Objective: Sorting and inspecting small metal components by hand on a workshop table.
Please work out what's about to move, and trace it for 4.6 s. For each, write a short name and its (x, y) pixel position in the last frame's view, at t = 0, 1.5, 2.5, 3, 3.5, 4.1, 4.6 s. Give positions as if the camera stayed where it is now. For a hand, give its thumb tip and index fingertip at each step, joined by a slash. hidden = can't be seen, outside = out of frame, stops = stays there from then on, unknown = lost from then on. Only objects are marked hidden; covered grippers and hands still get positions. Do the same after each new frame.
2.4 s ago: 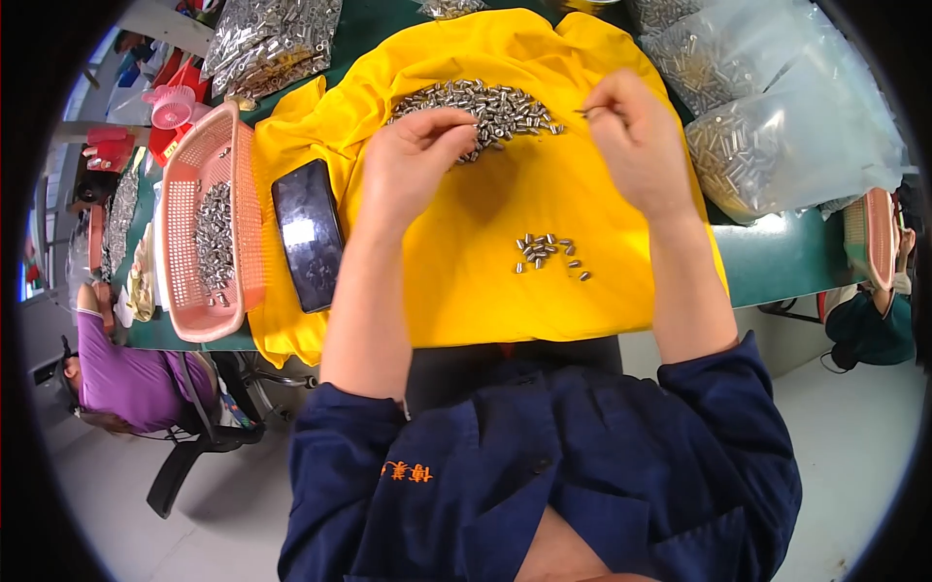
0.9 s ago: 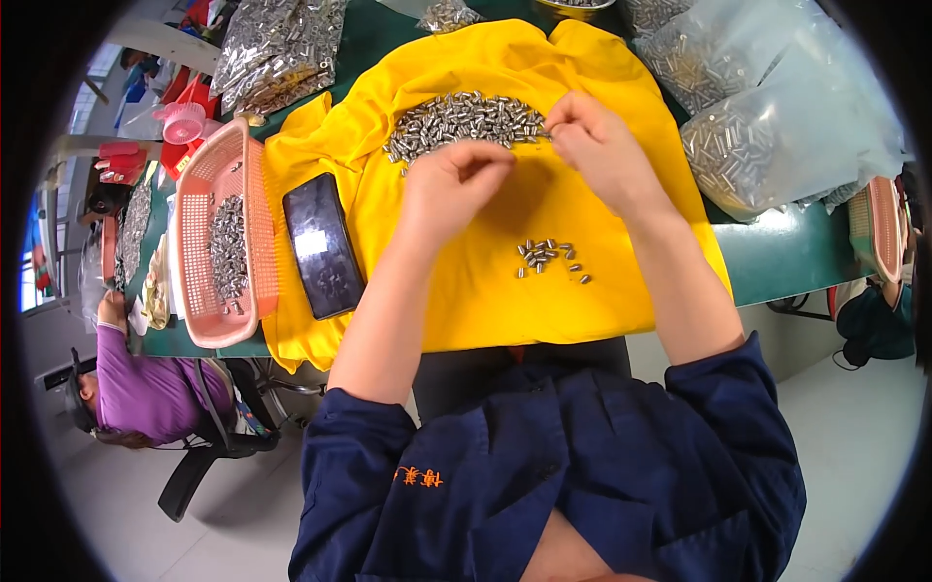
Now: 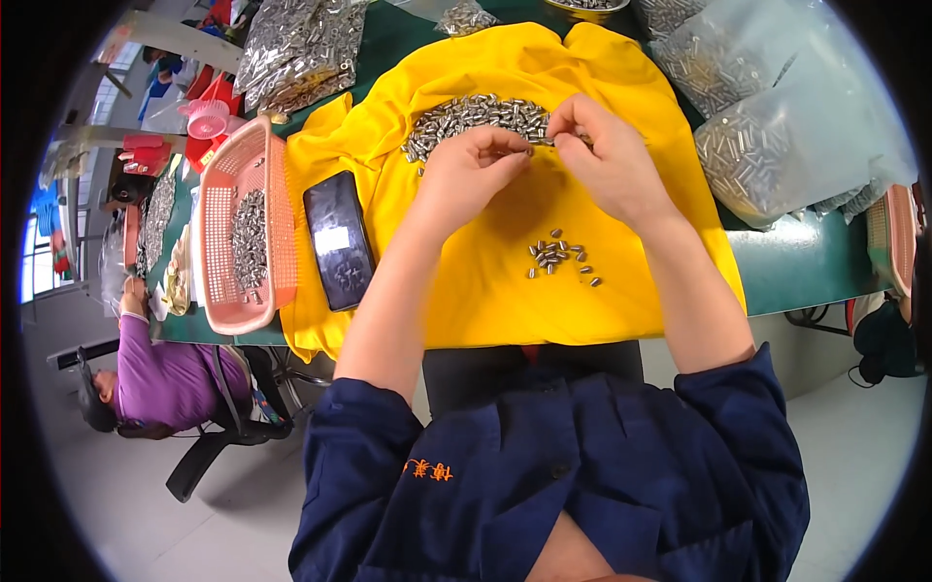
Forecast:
thin metal gauge pin: (549, 141) (541, 147) (541, 155) (555, 135) (554, 134) (537, 165) (557, 138)
small steel sleeve: (529, 151) (529, 147) (524, 159) (582, 230) stops
small steel sleeve: hidden hidden hidden (472, 172) (487, 164) (530, 165) (489, 156)
left hand: (518, 159)/(523, 150) (514, 154)/(520, 136) (518, 172)/(522, 161) (468, 175)/(471, 166) (480, 168)/(482, 159) (519, 169)/(524, 157) (487, 161)/(491, 149)
right hand: (564, 137)/(559, 132) (553, 148)/(554, 142) (555, 145)/(553, 148) (564, 129)/(561, 129) (560, 133)/(558, 132) (549, 161)/(549, 160) (564, 142)/(562, 139)

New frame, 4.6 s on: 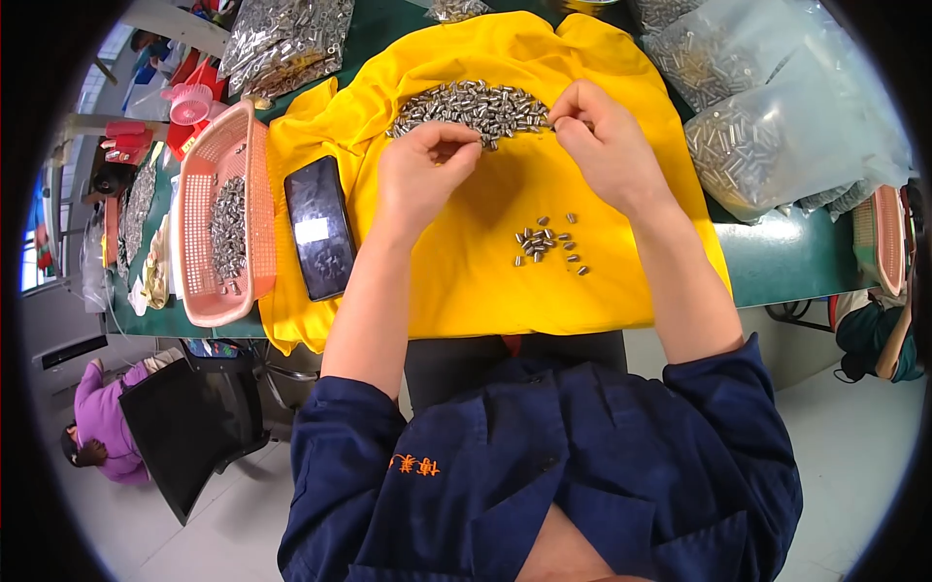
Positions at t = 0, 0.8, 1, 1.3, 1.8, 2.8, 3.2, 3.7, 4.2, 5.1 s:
thin metal gauge pin: (550, 125) (529, 143) (529, 151) (525, 153) (563, 109) (531, 147) (528, 150) (541, 131) (533, 136) (570, 98)
small steel sleeve: (481, 141) (517, 146) (520, 150) (518, 153) (552, 183) (610, 243) stops
small steel sleeve: hidden hidden hidden hidden hidden (521, 147) (522, 150) (530, 135) (521, 138) (565, 232)
left hand: (478, 147)/(482, 135) (504, 149)/(504, 133) (507, 153)/(509, 138) (506, 155)/(510, 139) (541, 222)/(548, 209) (515, 154)/(517, 139) (517, 155)/(518, 144) (514, 152)/(521, 138) (508, 141)/(513, 126) (546, 219)/(558, 206)
right hand: (557, 129)/(555, 126) (540, 141)/(538, 139) (540, 150)/(541, 146) (535, 148)/(538, 146) (573, 110)/(570, 105) (543, 146)/(541, 142) (540, 148)/(541, 146) (554, 127)/(554, 124) (548, 134)/(543, 131) (580, 98)/(573, 97)

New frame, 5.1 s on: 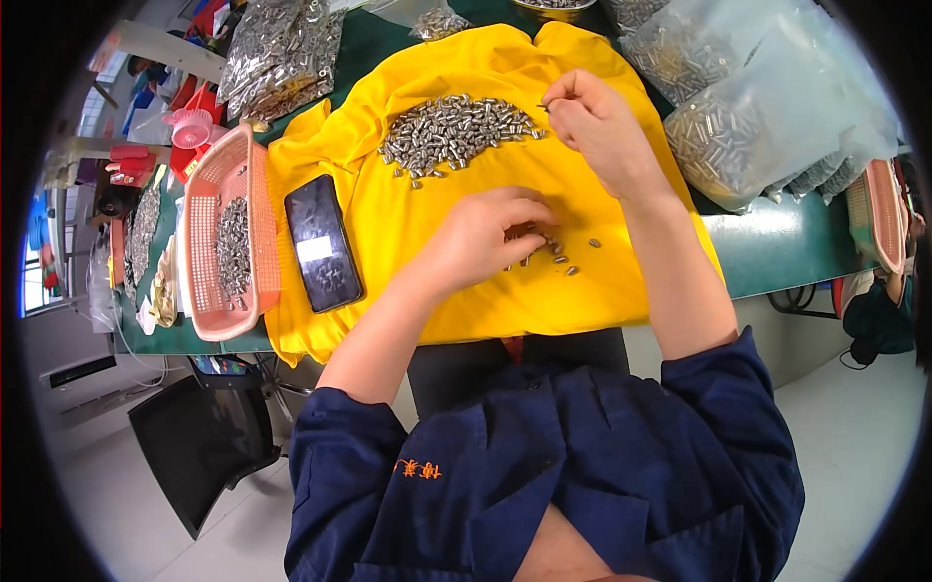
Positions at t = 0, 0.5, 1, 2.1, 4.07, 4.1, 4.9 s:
thin metal gauge pin: (543, 105) (536, 116) (545, 102) (512, 155) (531, 100) (535, 99) (524, 133)
small steel sleeve: hidden hidden (513, 120) (507, 155) (538, 222) (546, 220) (557, 222)
left hand: (530, 226)/(541, 213) (504, 147)/(505, 146) (505, 136)/(506, 132) (503, 161)/(506, 150) (509, 208)/(519, 194) (513, 221)/(525, 208) (499, 146)/(503, 137)
right hand: (553, 104)/(547, 103) (546, 117)/(545, 116) (549, 109)/(547, 107) (523, 150)/(526, 148) (549, 99)/(550, 104) (548, 97)/(548, 102) (537, 127)/(537, 126)

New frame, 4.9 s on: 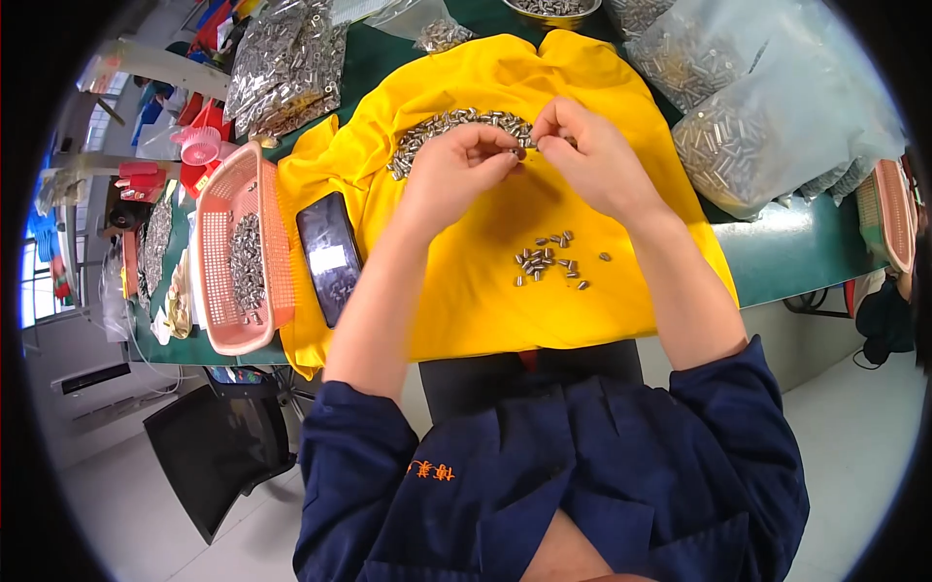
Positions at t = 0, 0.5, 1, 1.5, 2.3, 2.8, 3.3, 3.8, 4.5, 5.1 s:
thin metal gauge pin: (533, 147) (521, 165) (531, 151) (524, 158) (584, 86) (580, 102) (569, 104) (520, 146) stops
small steel sleeve: hidden hidden hidden hidden hidden hidden hidden (500, 147) (514, 152) (519, 156)
left hand: (508, 159)/(512, 150) (511, 171)/(513, 157) (505, 173)/(509, 158) (499, 162)/(503, 148) (541, 226)/(548, 217) (544, 157)/(540, 150) (536, 142)/(534, 137) (498, 154)/(500, 139) (508, 157)/(515, 143) (505, 160)/(509, 147)
right hand: (545, 140)/(545, 139) (531, 166)/(531, 162) (543, 147)/(541, 144) (534, 155)/(530, 154) (593, 93)/(588, 89) (588, 100)/(586, 101) (575, 105)/(573, 103) (529, 146)/(528, 144) (535, 152)/(533, 149) (537, 145)/(536, 145)

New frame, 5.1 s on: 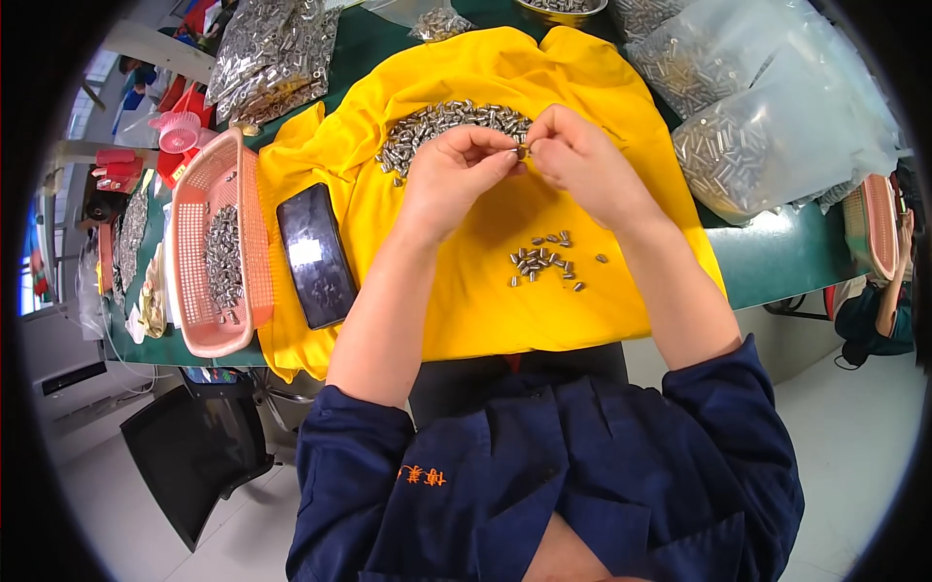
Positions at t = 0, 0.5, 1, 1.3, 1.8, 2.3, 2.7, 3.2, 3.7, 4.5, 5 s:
thin metal gauge pin: (527, 145) (532, 138) (531, 150) (528, 151) (552, 122) (536, 123) (528, 154) (522, 167) (537, 140) (526, 160) (530, 152)
small steel sleeve: (520, 151) (521, 137) (523, 151) (522, 151) (604, 287) stops
small steel sleeve: hidden hidden hidden hidden (437, 186) (434, 184) (508, 158) (515, 167) (501, 158) (516, 160) (520, 155)
left hand: (504, 154)/(509, 141) (503, 149)/(511, 135) (508, 151)/(516, 139) (512, 155)/(516, 142) (443, 200)/(443, 190) (435, 188)/(427, 181) (505, 165)/(508, 148) (513, 171)/(514, 160) (494, 163)/(493, 153) (496, 158)/(505, 148) (508, 161)/(514, 154)
right hand: (540, 141)/(537, 141) (539, 137)/(539, 136) (541, 147)/(539, 145) (537, 148)/(538, 147) (563, 123)/(558, 121) (552, 127)/(547, 123) (542, 148)/(538, 147) (535, 163)/(533, 159) (554, 136)/(554, 132) (537, 156)/(534, 154) (541, 143)/(536, 144)

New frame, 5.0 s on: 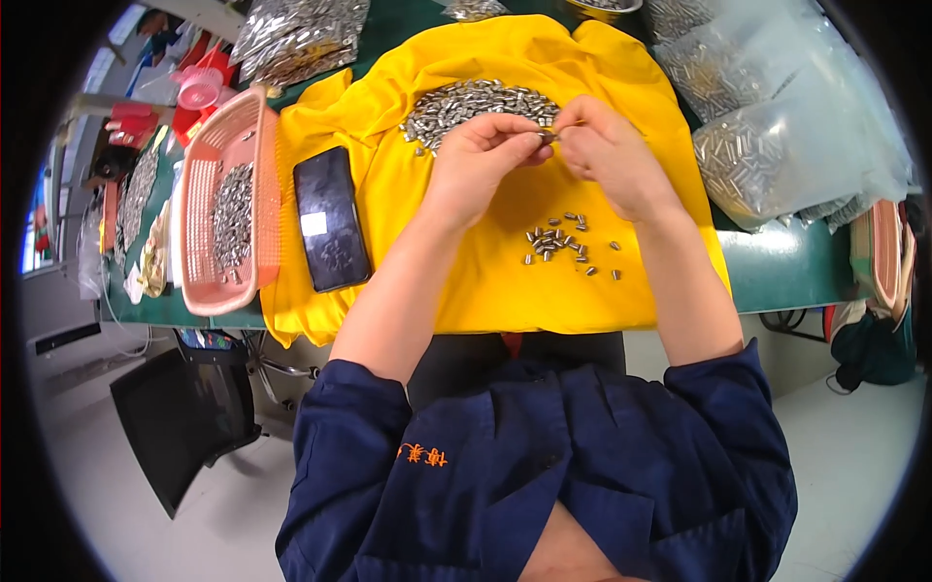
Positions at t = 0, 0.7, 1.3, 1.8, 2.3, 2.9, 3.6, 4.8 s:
thin metal gauge pin: (556, 135) (571, 112) (555, 129) (549, 144) (563, 122) (551, 138) (561, 125) (563, 131)
small steel sleeve: (548, 137) (595, 220) stops
small steel sleeve: hidden (422, 148) (539, 136) (538, 144) (522, 137) (540, 138) (538, 140) hidden
left hand: (534, 142)/(540, 136) (421, 151)/(417, 145) (527, 138)/(533, 127) (534, 151)/(538, 136) (524, 143)/(527, 128) (522, 136)/(527, 125) (530, 154)/(535, 146) (539, 138)/(543, 125)
right hand: (568, 128)/(563, 129) (580, 113)/(577, 111) (569, 125)/(566, 124) (561, 145)/(560, 140) (569, 129)/(567, 129) (560, 138)/(558, 136) (576, 122)/(574, 120) (577, 129)/(573, 128)

